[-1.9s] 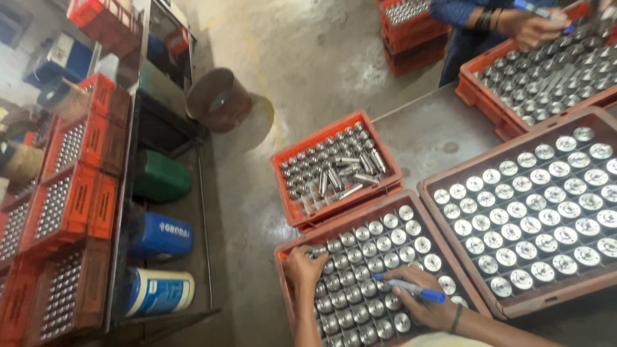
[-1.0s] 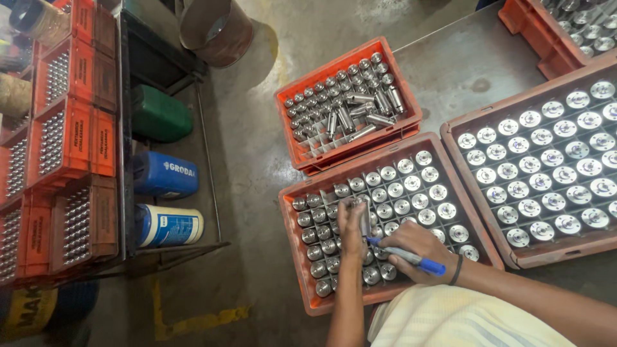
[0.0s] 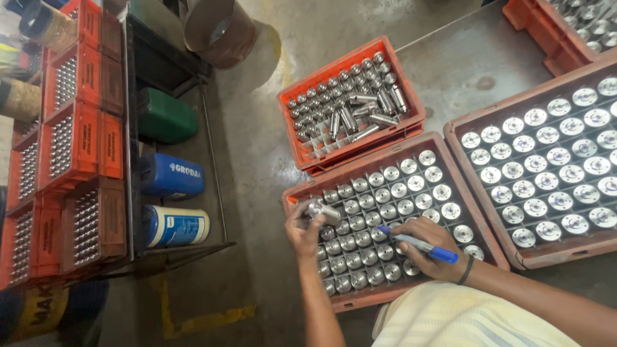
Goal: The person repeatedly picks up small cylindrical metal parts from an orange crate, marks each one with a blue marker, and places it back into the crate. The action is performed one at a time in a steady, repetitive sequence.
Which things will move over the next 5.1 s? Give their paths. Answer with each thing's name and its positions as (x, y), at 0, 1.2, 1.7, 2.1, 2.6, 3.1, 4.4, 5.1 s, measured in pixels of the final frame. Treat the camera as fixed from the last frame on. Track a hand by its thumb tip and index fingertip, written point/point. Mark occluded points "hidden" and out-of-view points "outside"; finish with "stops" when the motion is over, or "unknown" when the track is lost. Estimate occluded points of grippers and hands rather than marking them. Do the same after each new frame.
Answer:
blue and grey marker: (419, 244) (409, 250) (396, 269) (400, 263) (405, 254) (413, 246) (403, 256) (391, 269)
shiny metal cylinder: hidden (324, 223) (342, 230) (358, 235) (339, 234) hidden hidden hidden
shiny metal cylinder: hidden hidden hidden hidden hidden hidden (319, 238) (336, 233)
left hand: (324, 213)/(316, 199) (339, 223)/(328, 215) (326, 215)/(342, 211) (349, 222)/(352, 214) (345, 238)/(331, 224) (320, 234)/(307, 230) (329, 241)/(317, 227) (317, 218)/(335, 213)
right hand: (399, 249)/(393, 237) (393, 252)/(384, 240) (384, 266)/(375, 255) (387, 267)/(378, 256) (390, 256)/(381, 243) (397, 248)/(388, 236) (388, 259)/(379, 246) (380, 267)/(369, 256)

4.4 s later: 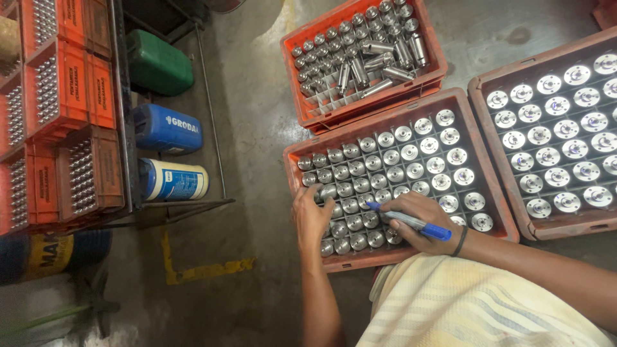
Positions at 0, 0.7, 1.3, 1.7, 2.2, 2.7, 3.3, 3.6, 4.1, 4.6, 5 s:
blue and grey marker: (410, 220) (396, 232) (403, 224) (408, 217) (409, 220) (408, 219) (409, 217) (412, 214) (392, 233) (407, 228) (406, 219)
shiny metal cylinder: (320, 198) (339, 193) (354, 194) (316, 176) hidden hidden hidden hidden hidden hidden hidden
shiny metal cylinder: (319, 160) (319, 160) (319, 160) (319, 160) (298, 170) (359, 192) (315, 161) (325, 156) stops
shiny metal cylinder: (305, 163) (305, 163) (305, 163) (305, 163) (305, 163) (305, 163) (304, 164) (304, 164) (336, 190) (354, 199) (303, 169)
left hand: (331, 201)/(319, 186) (320, 177)/(339, 172) (346, 185)/(348, 172) (324, 173)/(314, 165) (288, 173)/(298, 156) (350, 179)/(351, 174) (320, 170)/(306, 159) (315, 170)/(299, 160) (327, 177)/(333, 168) (355, 186)/(349, 173) (311, 169)/(294, 163)
right hand: (394, 222)/(385, 208) (384, 229)/(374, 218) (387, 229)/(379, 218) (391, 219)/(384, 207) (391, 221)/(384, 208) (390, 227)/(382, 215) (392, 218)/(385, 206) (394, 216)/(386, 204) (380, 229)/(372, 218) (389, 227)/(381, 216) (390, 222)/(382, 209)

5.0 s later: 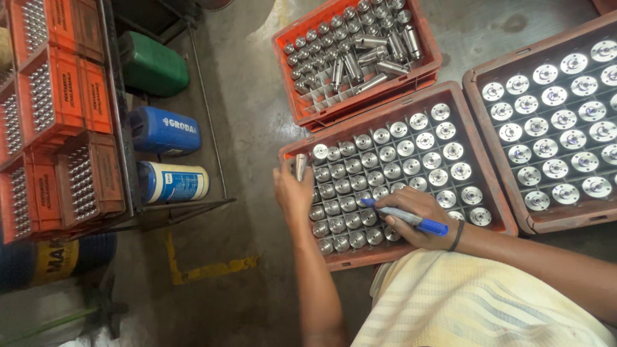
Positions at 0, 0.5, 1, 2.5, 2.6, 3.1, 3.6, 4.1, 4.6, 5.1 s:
blue and grey marker: (405, 216) (412, 209) (396, 237) (458, 200) (480, 210) (508, 218) (509, 222) (511, 210) (519, 200) (437, 208)
shiny metal cylinder: (303, 179) (298, 181) (352, 194) (304, 92) (300, 89) (315, 91) (307, 110) stops
shiny metal cylinder: hidden hidden (310, 196) (310, 196) (310, 196) (310, 196) (310, 196) (310, 196) (310, 196) (291, 200)
left hand: (308, 168)/(291, 161) (304, 183)/(290, 172) (334, 180)/(347, 175) (306, 61)/(295, 53) (307, 60)/(293, 50) (331, 85)/(324, 78) (311, 116)/(316, 107) (313, 121)/(316, 97) (300, 179)/(297, 176) (301, 205)/(285, 193)
right hand: (389, 219)/(380, 206) (394, 212)/(386, 199) (383, 233)/(372, 220) (439, 200)/(434, 183) (460, 206)/(458, 188) (486, 209)/(484, 194) (489, 213)/(485, 198) (491, 200)/(487, 188) (497, 188)/(493, 176) (416, 209)/(408, 195)

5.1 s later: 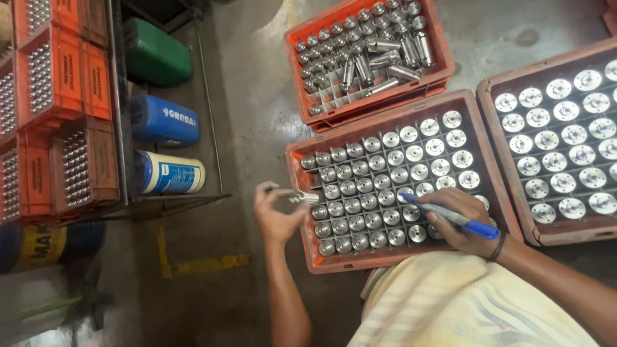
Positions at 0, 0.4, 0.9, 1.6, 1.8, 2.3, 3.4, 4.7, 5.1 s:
blue and grey marker: (449, 214) (403, 239) (404, 251) (499, 217) (530, 206) (565, 202) (546, 224) (532, 233) (550, 223)
shiny metal cylinder: (300, 197) (349, 202) (349, 210) (315, 197) stops
shiny metal cylinder: hidden hidden hidden hidden (408, 213) (425, 191) (422, 193) hidden hidden
shiny metal cylinder: hidden hidden hidden hidden hidden hidden hidden (443, 201) (431, 191)
left hand: (308, 202)/(294, 189) (331, 189)/(353, 184) (338, 198)/(346, 188) (369, 207)/(360, 192) (420, 211)/(412, 198) (436, 193)/(415, 178) (435, 189)/(423, 182) (443, 184)/(441, 175) (446, 195)/(429, 179)
right hand: (428, 213)/(420, 199) (384, 234)/(377, 226) (389, 254)/(378, 243) (479, 207)/(473, 192) (510, 200)/(503, 184) (544, 203)/(530, 189) (517, 224)/(508, 212) (506, 230)/(498, 218) (524, 220)/(515, 205)

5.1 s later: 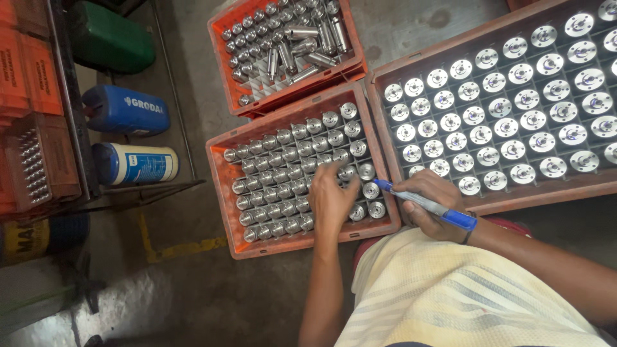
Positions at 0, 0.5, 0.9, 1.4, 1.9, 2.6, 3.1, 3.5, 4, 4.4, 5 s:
blue and grey marker: (425, 202) (401, 222) (404, 206) (417, 197) (425, 194) (413, 201) (416, 197) (412, 200) (408, 198) (408, 197) (417, 194)
shiny metal cylinder: hidden (329, 166) (351, 178) (336, 162) hidden hidden hidden hidden hidden hidden hidden
shiny metal cylinder: hidden hidden hidden hidden (342, 151) (355, 172) hidden hidden hidden hidden hidden
shiny metal cylinder: hidden hidden hidden hidden hidden hidden (336, 138) (314, 139) (356, 169) (329, 145) hidden
shiny metal cylinder: hidden hidden hidden hidden hidden hidden hidden hidden (352, 128) (352, 128) (340, 135)
left hand: (357, 178)/(344, 163) (317, 157)/(328, 148) (341, 162)/(350, 155) (343, 165)/(330, 149) (352, 156)/(342, 137) (355, 156)/(355, 149) (351, 152)/(334, 138) (310, 141)/(309, 127) (345, 151)/(356, 148) (340, 143)/(333, 135) (350, 134)/(336, 121)
right hand: (405, 201)/(399, 187) (385, 217)/(375, 204) (387, 205)/(380, 195) (398, 197)/(390, 183) (406, 192)/(398, 180) (394, 199)/(387, 186) (398, 196)/(390, 184) (393, 199)/(386, 185) (389, 198)/(382, 185) (389, 199)/(381, 186) (399, 194)/(392, 181)

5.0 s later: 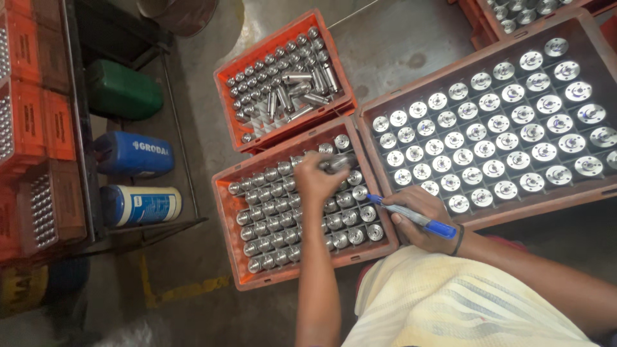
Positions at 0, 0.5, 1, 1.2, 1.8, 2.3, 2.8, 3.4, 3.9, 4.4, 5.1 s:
blue and grey marker: (412, 215) (401, 226) (407, 217) (410, 217) (391, 234) (398, 227) (405, 217) (396, 229) (397, 228) (407, 216) (412, 216)
shiny metal cylinder: (337, 165) (352, 191) (339, 173) (347, 159) stops
shiny metal cylinder: (326, 148) (326, 148) (326, 148) (326, 148) (325, 176) (351, 196) (327, 150) stops
shiny metal cylinder: (341, 142) (341, 142) (341, 142) (341, 142) (341, 142) (341, 142) (341, 142) (325, 166) (352, 189) (337, 141) (341, 143)
left hand: (346, 163)/(333, 153) (336, 175)/(355, 172) (350, 171)/(343, 168) (341, 168)/(325, 153) (308, 162)/(329, 158) (348, 179)/(348, 173) (327, 151)/(320, 145) (315, 153)/(326, 143) (349, 171)/(348, 164) (336, 152)/(328, 137) (347, 230)/(336, 214)
right hand: (395, 215)/(388, 203) (386, 225)/(376, 216) (389, 218)/(383, 206) (393, 216)/(385, 205) (379, 233)/(368, 221) (382, 228)/(375, 219) (389, 217)/(381, 206) (383, 227)/(374, 216) (385, 229)/(376, 218) (391, 215)/(384, 203) (394, 216)/(386, 204)

